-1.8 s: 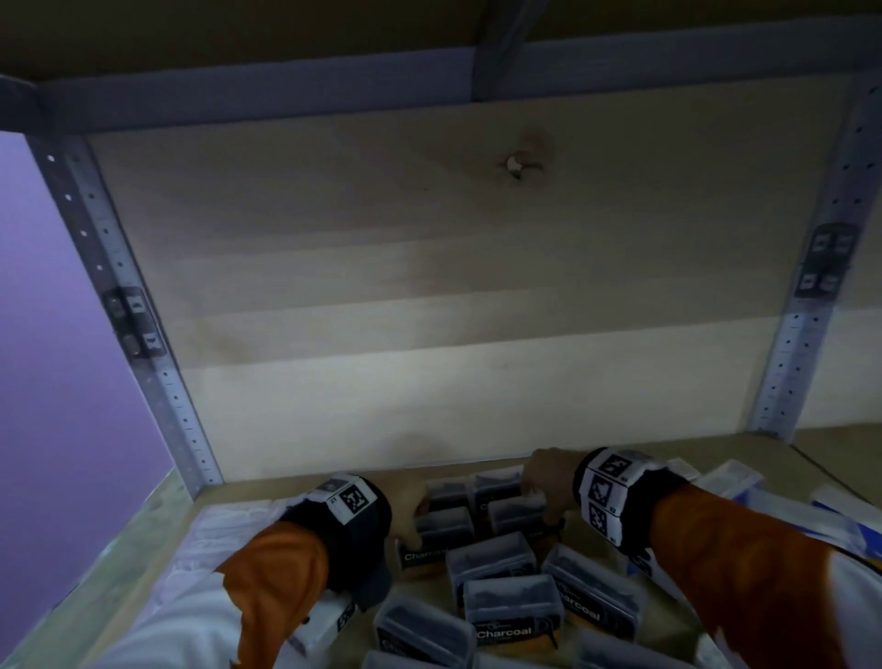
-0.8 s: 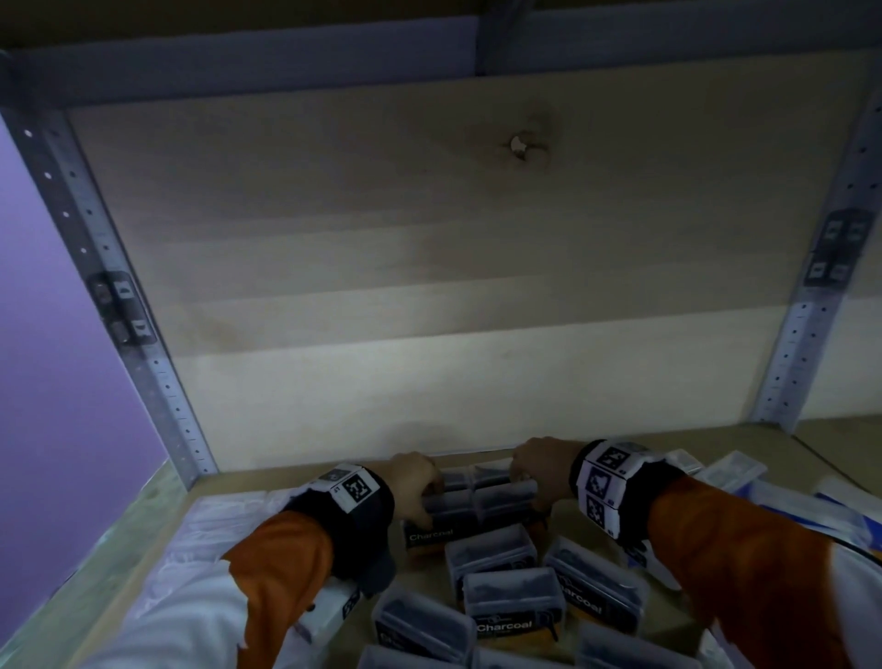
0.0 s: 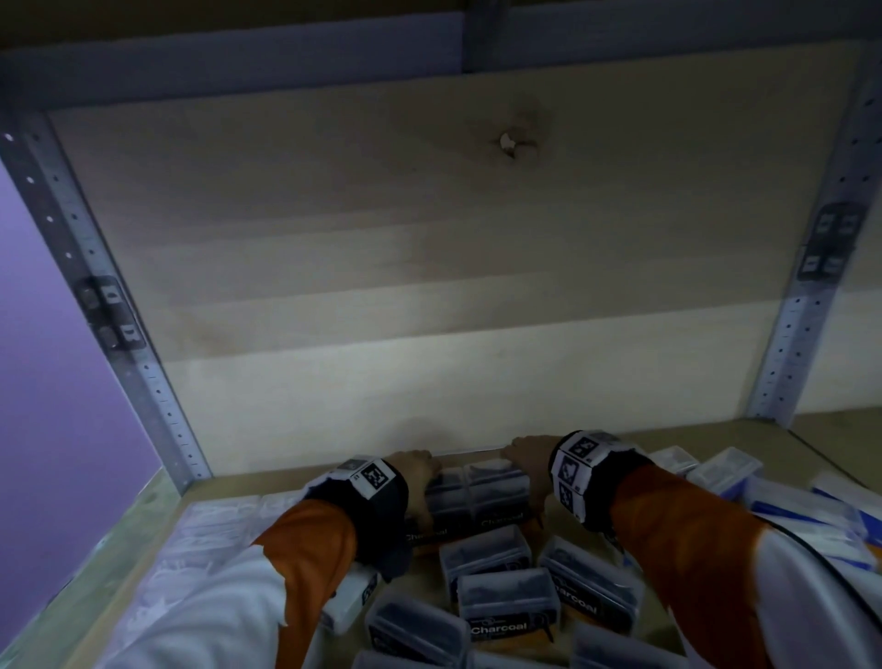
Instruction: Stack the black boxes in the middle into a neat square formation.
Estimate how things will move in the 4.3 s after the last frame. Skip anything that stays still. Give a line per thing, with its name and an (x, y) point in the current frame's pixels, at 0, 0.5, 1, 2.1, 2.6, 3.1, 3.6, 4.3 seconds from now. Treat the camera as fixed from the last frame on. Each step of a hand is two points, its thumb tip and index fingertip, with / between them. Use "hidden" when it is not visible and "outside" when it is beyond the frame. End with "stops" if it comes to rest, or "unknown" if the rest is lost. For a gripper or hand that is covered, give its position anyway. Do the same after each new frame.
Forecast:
black Charcoal box: (446, 477) (446, 477) (446, 479) hidden (442, 504) stops
black Charcoal box: (484, 553) (484, 553) (484, 553) (495, 551) (448, 558) (441, 552) stops
black Charcoal box: (590, 582) (590, 582) (590, 582) (580, 574) (541, 540) (518, 534) stops
left hand: (431, 527)/(436, 476) (433, 523)/(437, 472) (436, 527)/(438, 470) (471, 564)/(463, 535) (431, 558)/(431, 535) (427, 549)/(425, 526) (422, 544)/(422, 517) (420, 537)/(420, 516)
right hand: (524, 496)/(507, 458) (524, 500)/(507, 460) (525, 503)/(511, 458) (604, 585)/(600, 542) (567, 537)/(587, 532) (542, 529)/(535, 500) (539, 526)/(531, 495) (540, 515)/(536, 492)

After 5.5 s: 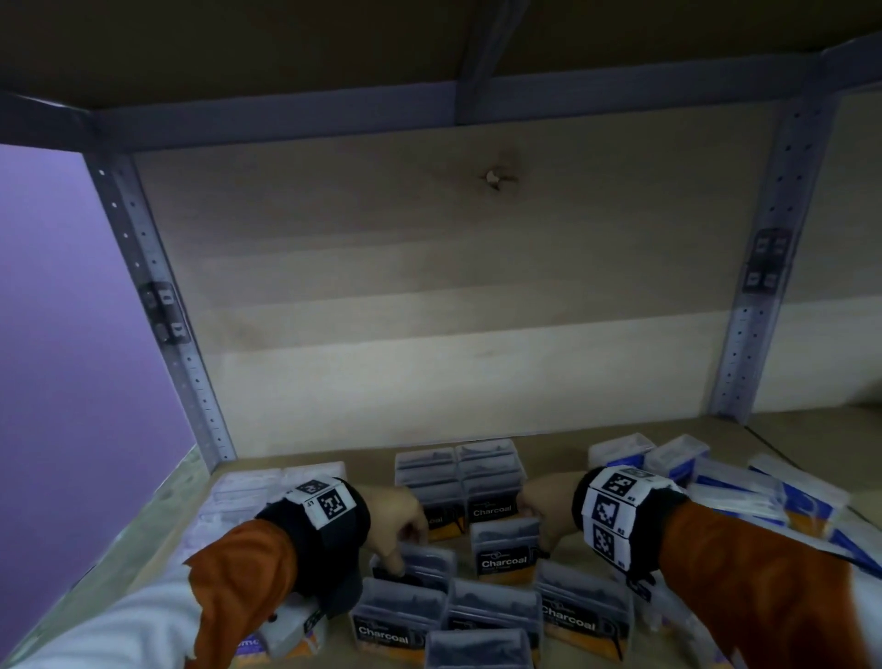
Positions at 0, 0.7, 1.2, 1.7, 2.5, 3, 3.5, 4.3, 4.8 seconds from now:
black Charcoal box: (419, 566) (433, 550) (437, 537) (435, 535) (433, 532) (432, 536) (440, 543) stops
black Charcoal box: (504, 548) (522, 539) (510, 526) (504, 526) (503, 524) (503, 525) (490, 532) stops
black Charcoal box: (398, 618) (398, 618) (398, 618) (398, 618) (398, 618) (398, 618) (398, 618) (394, 591) (423, 562)
black Charcoal box: (583, 608) (583, 608) (583, 608) (583, 608) (583, 608) (583, 608) (583, 608) (573, 588) (522, 552)
left hand: (403, 566)/(420, 540) (425, 546)/(422, 531) (429, 536)/(419, 523) (426, 537)/(417, 526) (432, 528)/(414, 518) (432, 523)/(425, 505) (414, 572)/(419, 546) (384, 594)/(393, 557) (419, 566)/(419, 529)
right hand: (535, 546)/(532, 517) (546, 535)/(539, 516) (531, 522)/(524, 508) (524, 519)/(515, 491) (529, 508)/(518, 483) (523, 510)/(525, 491) (541, 552)/(558, 551) (580, 590)/(593, 578) (534, 553)/(518, 514)

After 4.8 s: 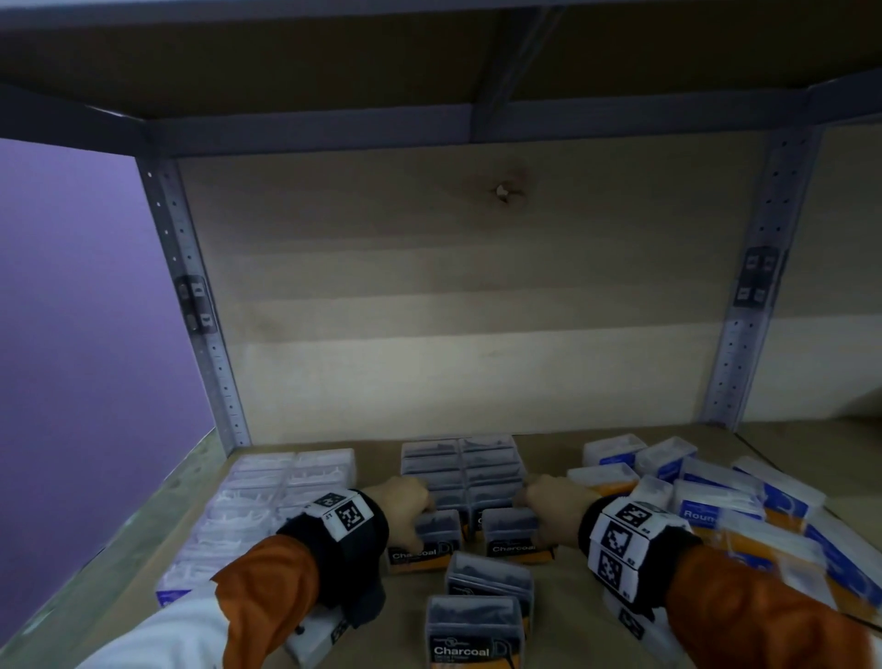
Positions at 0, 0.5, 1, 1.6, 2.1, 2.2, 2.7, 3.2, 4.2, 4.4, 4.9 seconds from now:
black Charcoal box: (425, 541) (437, 541) (438, 541) (441, 537) (446, 535) (446, 535) (442, 533) (440, 525) stops
black Charcoal box: (517, 535) (508, 535) (507, 536) (506, 533) (503, 531) (502, 531) (500, 531) (502, 520) stops
black Charcoal box: (491, 581) (491, 581) (491, 581) (491, 581) (491, 581) (491, 581) (491, 581) (491, 581) (504, 586) (526, 590) (519, 575)
black Charcoal box: (473, 633) (473, 633) (473, 633) (473, 633) (473, 633) (473, 633) (473, 633) (473, 633) (472, 630) (457, 622) (441, 579)
left hand: (421, 542)/(423, 510) (433, 543)/(440, 509) (435, 543)/(445, 503) (436, 542)/(451, 483) (429, 557)/(441, 479) (429, 554)/(441, 471) (429, 552)/(440, 465) (425, 550)/(440, 465) (452, 633)/(464, 579) (434, 627)/(439, 581) (417, 590)/(425, 546)
right hand: (528, 535)/(514, 501) (521, 530)/(500, 497) (519, 530)/(499, 499) (516, 530)/(491, 477) (516, 545)/(495, 468) (517, 547)/(495, 473) (511, 541)/(495, 477) (511, 539)/(494, 477) (525, 589)/(508, 554) (551, 590)/(534, 556) (540, 573)/(521, 533)

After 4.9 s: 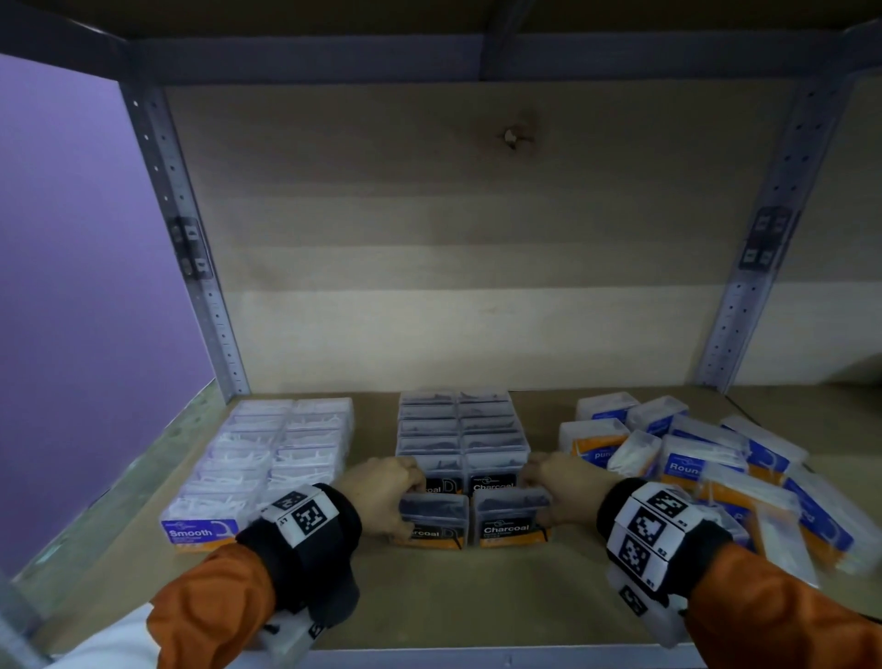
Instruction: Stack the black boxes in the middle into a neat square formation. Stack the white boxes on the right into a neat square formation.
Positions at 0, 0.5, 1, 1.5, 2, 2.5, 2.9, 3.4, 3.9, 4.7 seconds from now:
black Charcoal box: (510, 516) (504, 505) (504, 503) (504, 501) (504, 501) (501, 496) stops
black Charcoal box: (434, 520) (433, 507) (432, 505) (432, 504) (436, 503) (419, 498) stops
left hand: (411, 526)/(420, 488) (415, 512)/(422, 475) (421, 504)/(428, 463) (421, 502)/(425, 464) (443, 491)/(442, 458) (586, 493)/(592, 472) (669, 519)/(664, 478) (680, 523)/(667, 478) (679, 521)/(666, 478) (672, 517)/(659, 477)
right hand: (530, 514)/(513, 479) (523, 502)/(502, 465) (520, 500)/(498, 462) (517, 494)/(500, 466) (524, 498)/(511, 466) (663, 514)/(647, 463) (727, 543)/(737, 478) (722, 549)/(747, 492) (730, 555)/(748, 493) (725, 552)/(738, 494)

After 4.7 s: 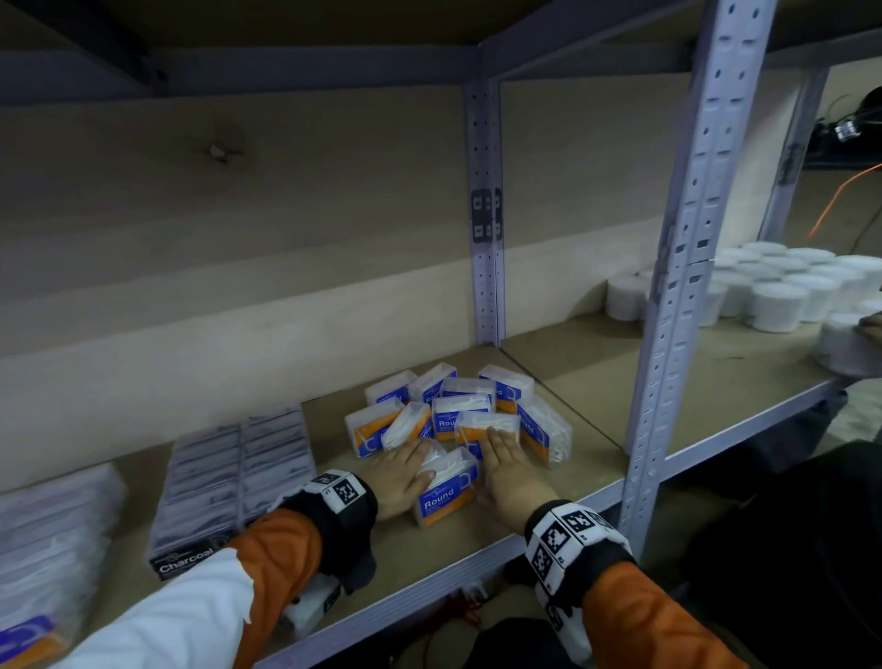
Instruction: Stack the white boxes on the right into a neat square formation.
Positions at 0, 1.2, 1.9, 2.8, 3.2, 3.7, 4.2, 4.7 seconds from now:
white Round box with blue-orange label: (391, 389) (391, 389) (388, 390) (377, 382) (374, 378) (371, 371) (360, 357) (360, 357)
white Round box with blue-orange label: (433, 383) (433, 383) (430, 384) (429, 378) (423, 373) (417, 371) stops
left hand: (430, 469)/(426, 437) (437, 472)/(433, 435) (398, 381)/(403, 377) (368, 393)/(364, 385) (368, 393)/(368, 379) (370, 393)/(368, 381) (393, 385)/(399, 374) (400, 411)/(400, 404)
right hand: (473, 482)/(482, 430) (470, 466)/(475, 447) (447, 371)/(438, 363) (448, 359)/(450, 363) (442, 356)/(443, 359) (437, 350)/(437, 348) (459, 376)/(463, 371) (478, 398)/(479, 382)

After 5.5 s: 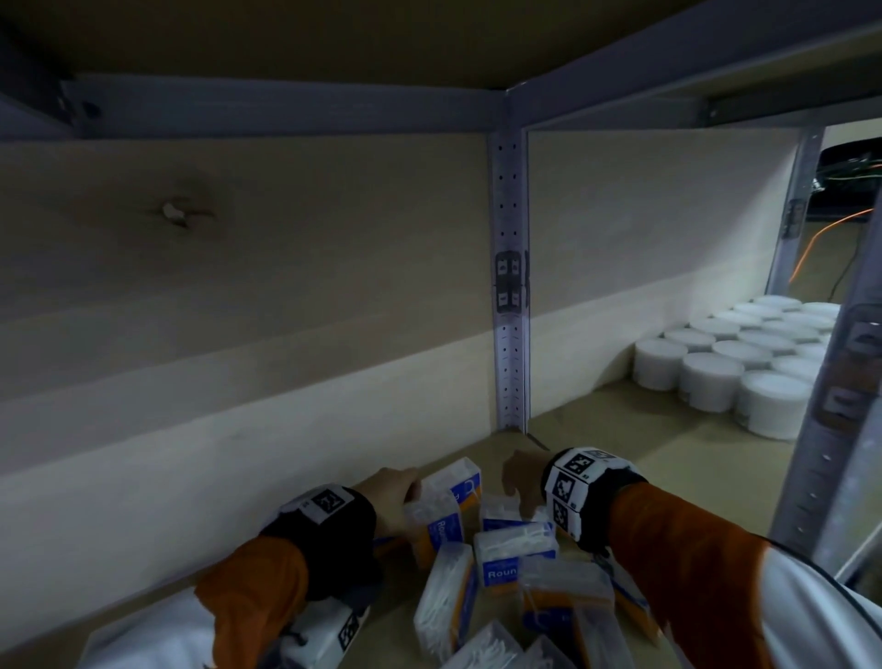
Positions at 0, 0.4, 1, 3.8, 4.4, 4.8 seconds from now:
white Round box with blue-orange label: (436, 527) (430, 532) (413, 549) (402, 555) hidden hidden
white Round box with blue-orange label: (510, 513) (503, 514) (484, 516) (462, 511) (471, 503) (471, 503)
left hand: (428, 531)/(421, 505) (406, 531)/(409, 490) (391, 569)/(388, 539) (400, 527)/(398, 493) (481, 548)/(464, 526) (465, 549)/(452, 523)
right hand: (517, 497)/(507, 472) (525, 505)/(503, 468) (501, 501)/(491, 479) (471, 487)/(460, 468) (528, 538)/(503, 517) (531, 535)/(505, 513)

